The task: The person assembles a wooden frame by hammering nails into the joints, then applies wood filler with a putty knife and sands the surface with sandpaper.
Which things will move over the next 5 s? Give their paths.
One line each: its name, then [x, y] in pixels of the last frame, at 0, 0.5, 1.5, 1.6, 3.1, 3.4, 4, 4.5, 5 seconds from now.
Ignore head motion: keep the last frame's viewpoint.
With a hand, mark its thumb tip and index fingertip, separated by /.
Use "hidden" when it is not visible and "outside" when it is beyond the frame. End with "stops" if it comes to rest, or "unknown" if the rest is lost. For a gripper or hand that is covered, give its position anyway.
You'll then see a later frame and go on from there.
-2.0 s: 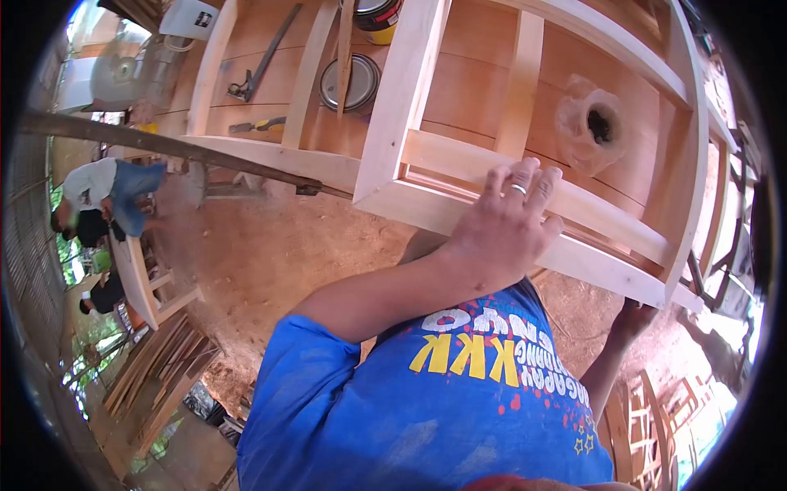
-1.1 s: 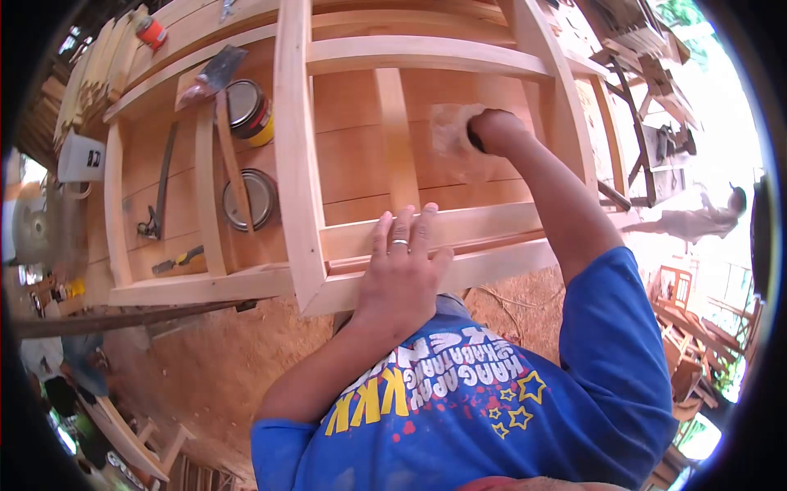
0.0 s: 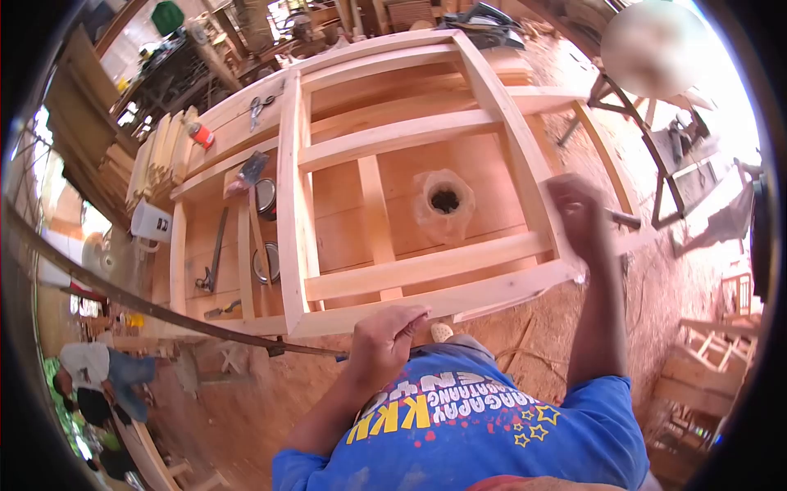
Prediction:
claw hammer with wooden handle: [621, 218] [622, 220] hidden hidden [356, 427] [354, 425] [354, 417] [355, 411] hidden
long metal bar clamp: [172, 318] [172, 318] [180, 342] [172, 350] [117, 346] [115, 350] [112, 350] [99, 362] [120, 352]
left hand: [424, 319]/[424, 309] [382, 351]/[377, 336] [179, 326]/[198, 328] [175, 340]/[195, 340] [103, 338]/[112, 335] [102, 342]/[112, 340] [109, 338]/[117, 341] [95, 346]/[108, 348] [102, 322]/[106, 329]
right hand: [556, 200]/[547, 191] [583, 212]/[576, 205] [524, 368]/[535, 361] [482, 374]/[494, 365] [327, 429]/[340, 427] [326, 432]/[338, 430] [324, 435]/[336, 435] [327, 436]/[337, 435] [332, 436]/[341, 435]

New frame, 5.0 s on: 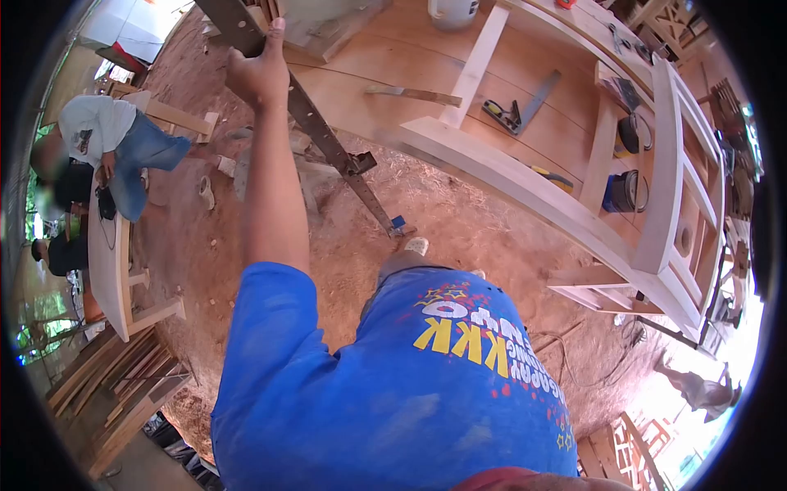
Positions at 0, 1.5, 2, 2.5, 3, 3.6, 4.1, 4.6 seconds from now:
claw hammer with wooden handle: hidden [489, 367] [543, 360] [607, 345] [590, 317] [612, 331] [611, 313] [614, 330]
long metal bar clamp: [295, 101] [464, 137] hidden hidden hidden hidden hidden hidden
thin steel nail: hidden [563, 149] [678, 304] [653, 298] [650, 295] stops
left hand: [282, 22]/[259, 44] [566, 158]/[571, 152] [677, 305]/[675, 302] [655, 298]/[653, 293] [653, 295]/[653, 290] [651, 294]/[653, 291] [652, 296]/[653, 297] [661, 294]/[670, 274]
right hand: [502, 353]/[504, 354] [484, 363]/[484, 369] [553, 350]/[548, 356] [615, 334]/[606, 333] [597, 308]/[590, 306] [620, 315]/[614, 312] [619, 304]/[612, 304] [621, 318]/[613, 314]

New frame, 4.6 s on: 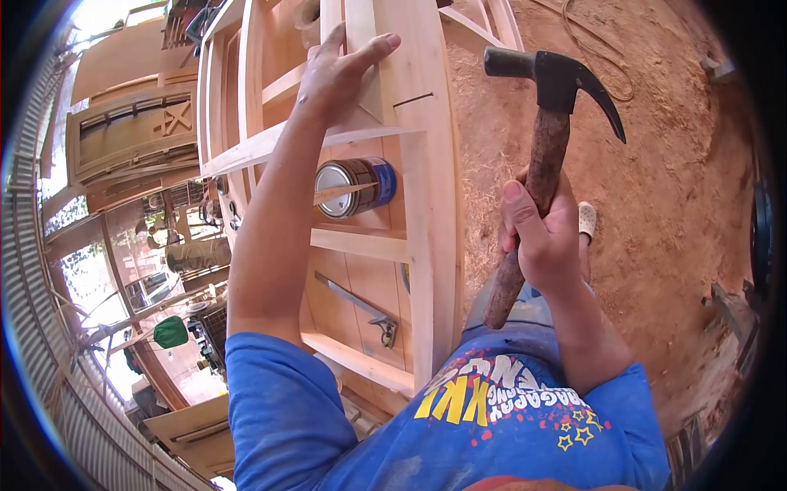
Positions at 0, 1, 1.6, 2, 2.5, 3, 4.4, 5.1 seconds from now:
claw hammer with wooden handle: [541, 166] [504, 179] [530, 178] [544, 170] [603, 194] [560, 185] [515, 173] [572, 156]
left hand: [396, 47]/[358, 33] [390, 47]/[363, 61] [385, 48]/[362, 64] [385, 48]/[362, 65] [388, 44]/[355, 73] stops
right hand: [509, 184]/[513, 185] [492, 197]/[497, 190] [500, 206]/[505, 194] [508, 195]/[511, 187] [581, 184]/[573, 197] [524, 202]/[529, 192] [480, 204]/[487, 192] [529, 161]/[539, 160]

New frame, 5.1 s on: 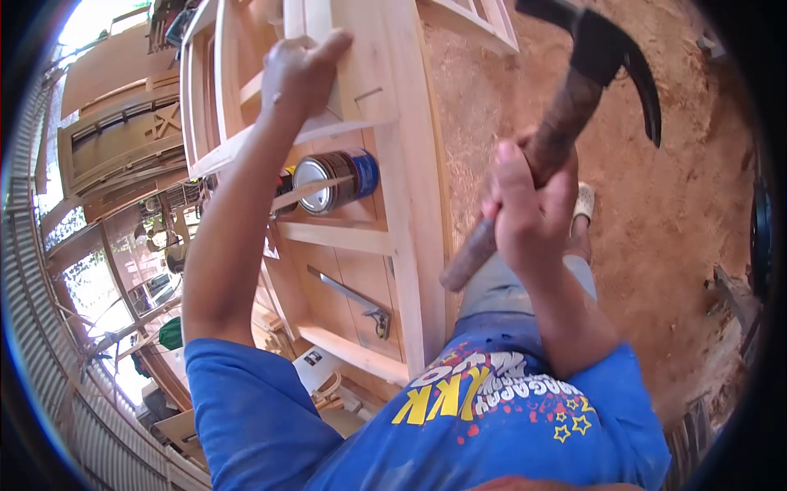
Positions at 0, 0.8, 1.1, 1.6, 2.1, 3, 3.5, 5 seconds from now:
claw hammer with wooden handle: [553, 137] [539, 161] [532, 163] [491, 162] [483, 155] [525, 162] [426, 185] [643, 9]
left hand: [347, 37]/[320, 63] [347, 37]/[316, 56] [346, 38]/[328, 60] [354, 49]/[333, 60] [353, 47]/[341, 66] [348, 41]/[322, 64] [345, 44]/[321, 74] outside
right hand: [503, 146]/[516, 144] [510, 159]/[522, 164] [503, 164]/[513, 169] [456, 187]/[465, 181] [452, 178]/[461, 173] [490, 157]/[498, 163] [398, 190]/[408, 193] [631, 12]/[639, 15]

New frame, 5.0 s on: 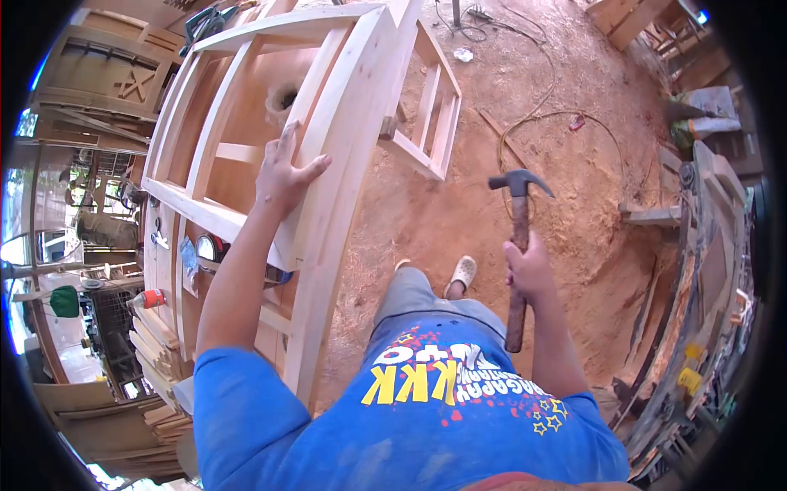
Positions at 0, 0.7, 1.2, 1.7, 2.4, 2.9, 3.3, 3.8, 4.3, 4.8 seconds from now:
claw hammer with wooden handle: [520, 243] [394, 85] [425, 53] [513, 110] [489, 160] [551, 183] [532, 151] [487, 81] [487, 134] [423, 198]
thin steel nail: hidden hidden hidden hidden hidden hidden [271, 89] outside hidden hidden
left hand: [327, 161]/[293, 122] [339, 119]/[303, 77] [341, 116]/[306, 69] [328, 89]/[300, 83] [279, 109]/[278, 105] [283, 102]/[276, 107] [273, 87]/[276, 90] outside [276, 62]/[280, 56] [309, 185]/[282, 139]
right hand: [507, 245]/[514, 245] [379, 74]/[385, 78] [406, 40]/[411, 44] [500, 109]/[502, 107] [498, 175]/[500, 175] [552, 197]/[557, 200] [526, 152]/[527, 154] [476, 76]/[479, 79] [475, 130]/[480, 137] [410, 191]/[415, 199]

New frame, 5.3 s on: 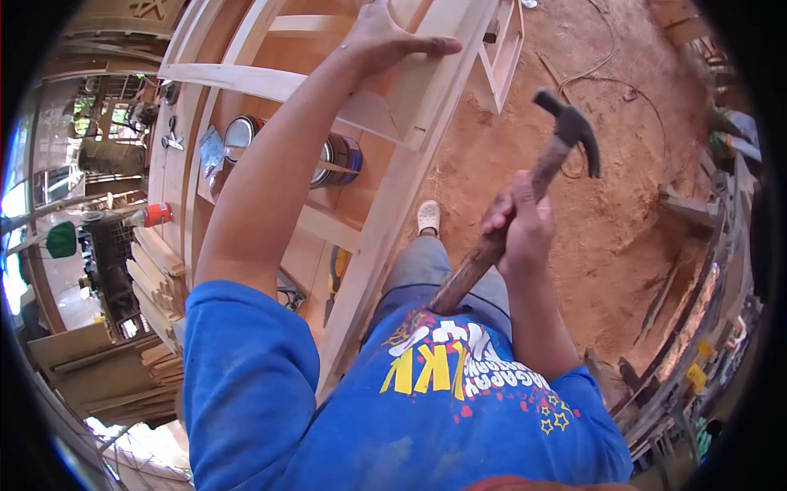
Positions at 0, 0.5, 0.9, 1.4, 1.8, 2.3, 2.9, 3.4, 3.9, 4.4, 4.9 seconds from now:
claw hammer with wooden handle: [526, 194] [447, 226] [457, 214] [520, 260] [480, 244] [442, 222] [418, 219] [451, 232] [590, 171] [661, 179] [602, 81]
left hand: [464, 45]/[448, 10] [459, 48]/[442, 26] [464, 44]/[448, 26] [456, 53]/[421, 33] [457, 52]/[426, 32] [447, 44]/[429, 30] [446, 49]/[437, 26] [451, 50]/[446, 30] [456, 33]/[405, 8] outside outside
right hand: [525, 170]/[516, 191] [431, 227]/[427, 235] [447, 203]/[443, 204] [497, 249]/[490, 249] [445, 235]/[441, 247] [418, 222]/[421, 224] [385, 223]/[392, 221] [409, 227]/[414, 231] [571, 162]/[575, 169] [653, 165]/[654, 173] [591, 71]/[592, 81]

